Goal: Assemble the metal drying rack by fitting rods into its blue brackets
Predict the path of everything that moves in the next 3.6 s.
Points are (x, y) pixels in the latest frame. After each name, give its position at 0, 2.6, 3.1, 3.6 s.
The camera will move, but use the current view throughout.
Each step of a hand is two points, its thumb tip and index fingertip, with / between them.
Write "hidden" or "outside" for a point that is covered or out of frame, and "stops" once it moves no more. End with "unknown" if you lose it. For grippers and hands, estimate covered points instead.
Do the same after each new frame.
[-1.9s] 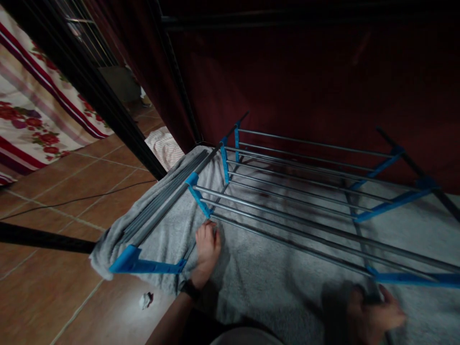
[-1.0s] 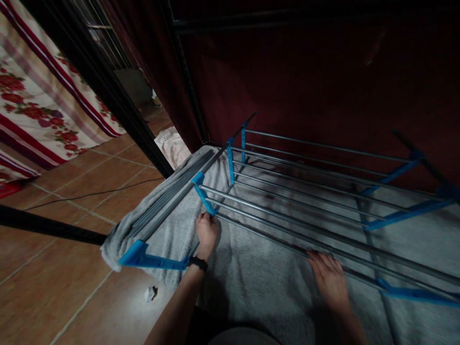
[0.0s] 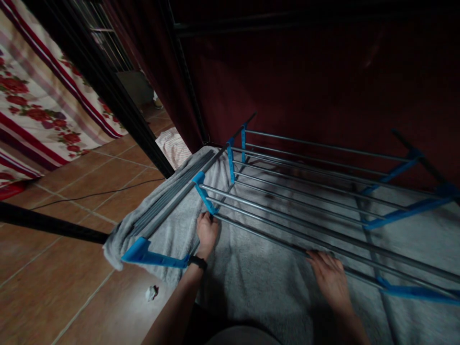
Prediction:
metal drying rack with blue brackets: (292, 206) (287, 197) stops
right hand: (311, 262)/(305, 255) (391, 299)/(399, 289) (387, 299)/(400, 291) unknown

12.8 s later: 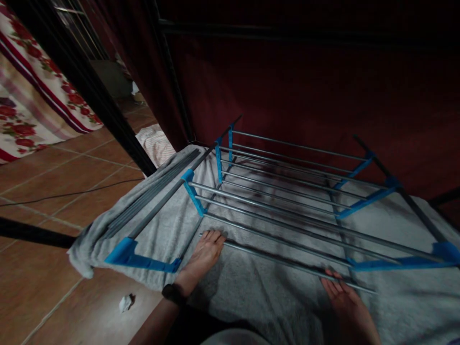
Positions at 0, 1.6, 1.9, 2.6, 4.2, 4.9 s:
thin gray metal rod: (282, 260) (283, 261) (277, 259) (259, 251) (262, 248) (266, 245)
left hand: (220, 244)/(225, 244) (238, 253)/(247, 246) (234, 253)/(244, 247) (235, 248)/(240, 242) (229, 243)/(235, 239) unknown

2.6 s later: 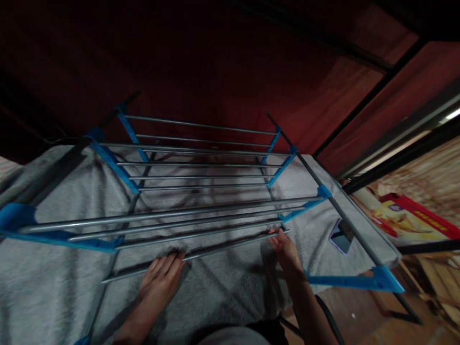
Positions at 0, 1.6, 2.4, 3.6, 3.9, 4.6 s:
thin gray metal rod: (208, 252) (211, 248) (214, 244) (203, 244) stops
right hand: (278, 230)/(278, 232) (284, 229)/(282, 231) (295, 222)/(294, 227) (279, 219)/(280, 221) stops

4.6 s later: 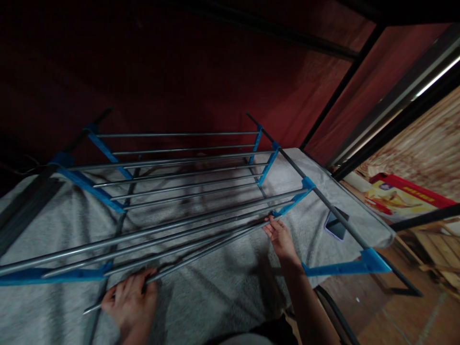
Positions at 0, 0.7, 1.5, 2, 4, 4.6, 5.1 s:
thin gray metal rod: (195, 256) (196, 258) (199, 266) (198, 267) (203, 259) stops
left hand: (148, 278)/(152, 272) (142, 278)/(138, 274) (122, 296)/(126, 289) (126, 318)/(132, 300) (104, 316)/(98, 314) unknown

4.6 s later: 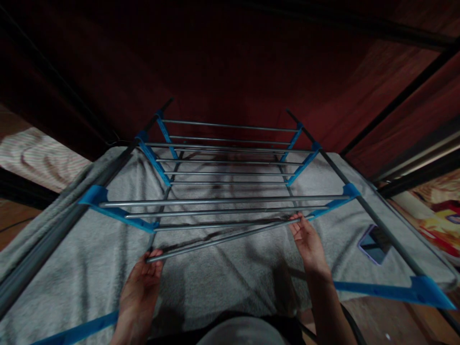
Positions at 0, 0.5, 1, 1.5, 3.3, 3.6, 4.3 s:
thin gray metal rod: (229, 239) (228, 239) (228, 235) (228, 233) (230, 232) (230, 233) (229, 227)

